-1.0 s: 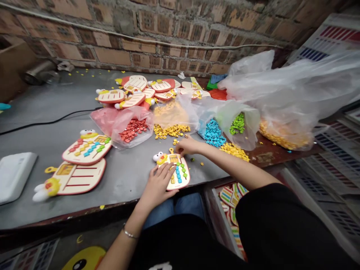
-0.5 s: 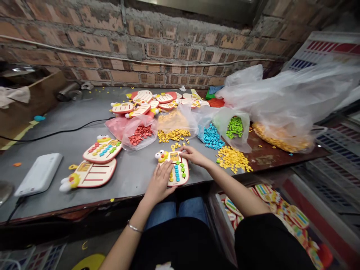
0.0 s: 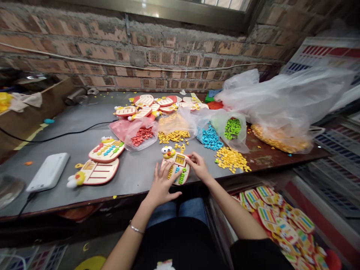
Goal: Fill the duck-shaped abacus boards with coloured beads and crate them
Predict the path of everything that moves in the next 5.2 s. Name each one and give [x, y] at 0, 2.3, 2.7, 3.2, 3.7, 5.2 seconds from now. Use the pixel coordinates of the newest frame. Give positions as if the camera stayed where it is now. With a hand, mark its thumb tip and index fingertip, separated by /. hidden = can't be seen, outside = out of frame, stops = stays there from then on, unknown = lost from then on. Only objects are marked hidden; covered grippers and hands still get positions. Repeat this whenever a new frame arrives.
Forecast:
duck-shaped abacus board: hidden [156, 112] [178, 126] [172, 169] [172, 168] [171, 172]
left hand: [179, 189]/[181, 171] [150, 175]/[151, 168] [151, 175]/[151, 167] [158, 178]/[157, 165] [172, 181]/[167, 164] [173, 189]/[161, 161]
right hand: [185, 158]/[187, 160] [151, 114]/[155, 108] [180, 126]/[180, 117] [155, 150]/[152, 148] [147, 138]/[145, 139] [176, 164]/[174, 158]

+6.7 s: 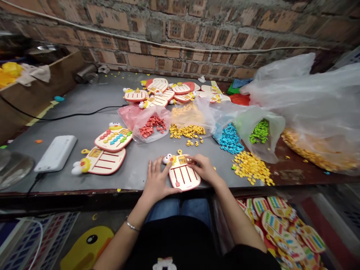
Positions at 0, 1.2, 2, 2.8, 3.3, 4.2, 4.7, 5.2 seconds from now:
duck-shaped abacus board: [183, 173] [182, 167] [181, 169] [179, 171] [180, 168] [177, 169] stops
left hand: [180, 190]/[172, 162] [175, 184]/[172, 161] [176, 183]/[172, 161] [176, 185]/[173, 164] [177, 184]/[174, 165] [176, 183]/[170, 156] [175, 182]/[168, 156] [174, 185]/[172, 163]
right hand: [188, 164]/[184, 158] [185, 145]/[183, 142] [187, 160]/[185, 161] [150, 131]/[146, 131] [184, 144]/[183, 144] [180, 162]/[178, 158] [167, 166]/[164, 161] [190, 143]/[186, 145]

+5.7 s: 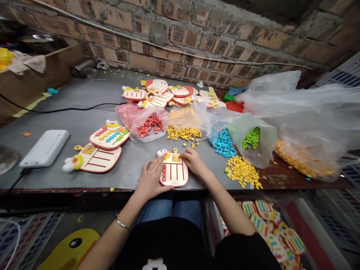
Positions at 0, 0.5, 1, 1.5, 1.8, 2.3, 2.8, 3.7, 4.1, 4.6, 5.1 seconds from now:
right hand: [181, 157]/[179, 159] [172, 165]/[169, 163] [184, 144]/[181, 144] [184, 146]/[180, 144] [184, 147]/[182, 147] [181, 156]/[181, 159] [174, 164]/[171, 151] [184, 154]/[183, 153] [182, 157]/[180, 159] [171, 167]/[167, 159] [192, 147]/[190, 148]

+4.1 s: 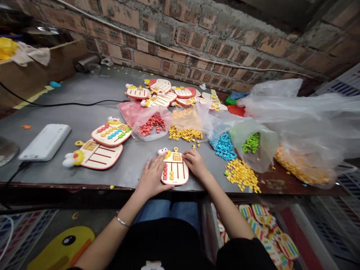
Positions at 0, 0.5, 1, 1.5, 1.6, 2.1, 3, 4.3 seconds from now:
left hand: [172, 185]/[169, 158] [171, 185]/[169, 159] [172, 184]/[170, 161] [172, 185]/[170, 160] [172, 185]/[170, 159] [171, 185]/[170, 160] [175, 184]/[176, 168] [174, 186]/[175, 170]
right hand: [183, 158]/[181, 160] [172, 167]/[169, 159] [194, 149]/[192, 149] [183, 157]/[181, 159] [183, 160]/[181, 160] [177, 165]/[175, 161] [219, 149]/[216, 146] [182, 163]/[181, 167]

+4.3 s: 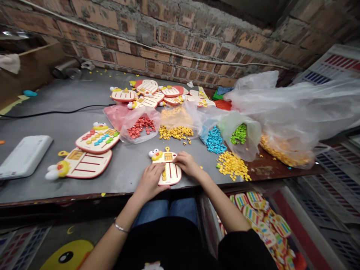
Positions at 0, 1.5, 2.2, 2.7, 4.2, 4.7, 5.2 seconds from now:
left hand: [167, 185]/[167, 169] [168, 184]/[170, 176] [168, 184]/[170, 175] [168, 184]/[170, 175] [168, 183]/[171, 170] [168, 183]/[171, 170] [169, 183]/[170, 168]
right hand: [173, 162]/[173, 165] [174, 154]/[173, 157] [167, 143]/[164, 144] [175, 155]/[173, 156] [206, 147]/[202, 146] [175, 154]/[172, 155] [170, 164]/[169, 160]

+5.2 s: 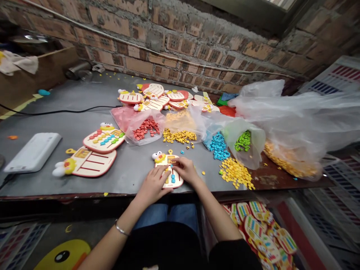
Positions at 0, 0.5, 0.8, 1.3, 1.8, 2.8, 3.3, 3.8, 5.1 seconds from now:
green bead: hidden hidden hidden hidden [193, 167] [181, 178] stops
right hand: [174, 168]/[172, 164] [184, 152]/[182, 152] [179, 158]/[178, 160] [174, 168]/[172, 162] [192, 166]/[189, 167] [217, 169]/[214, 168] [187, 159]/[185, 160] [206, 159]/[205, 160] [177, 161]/[176, 161]

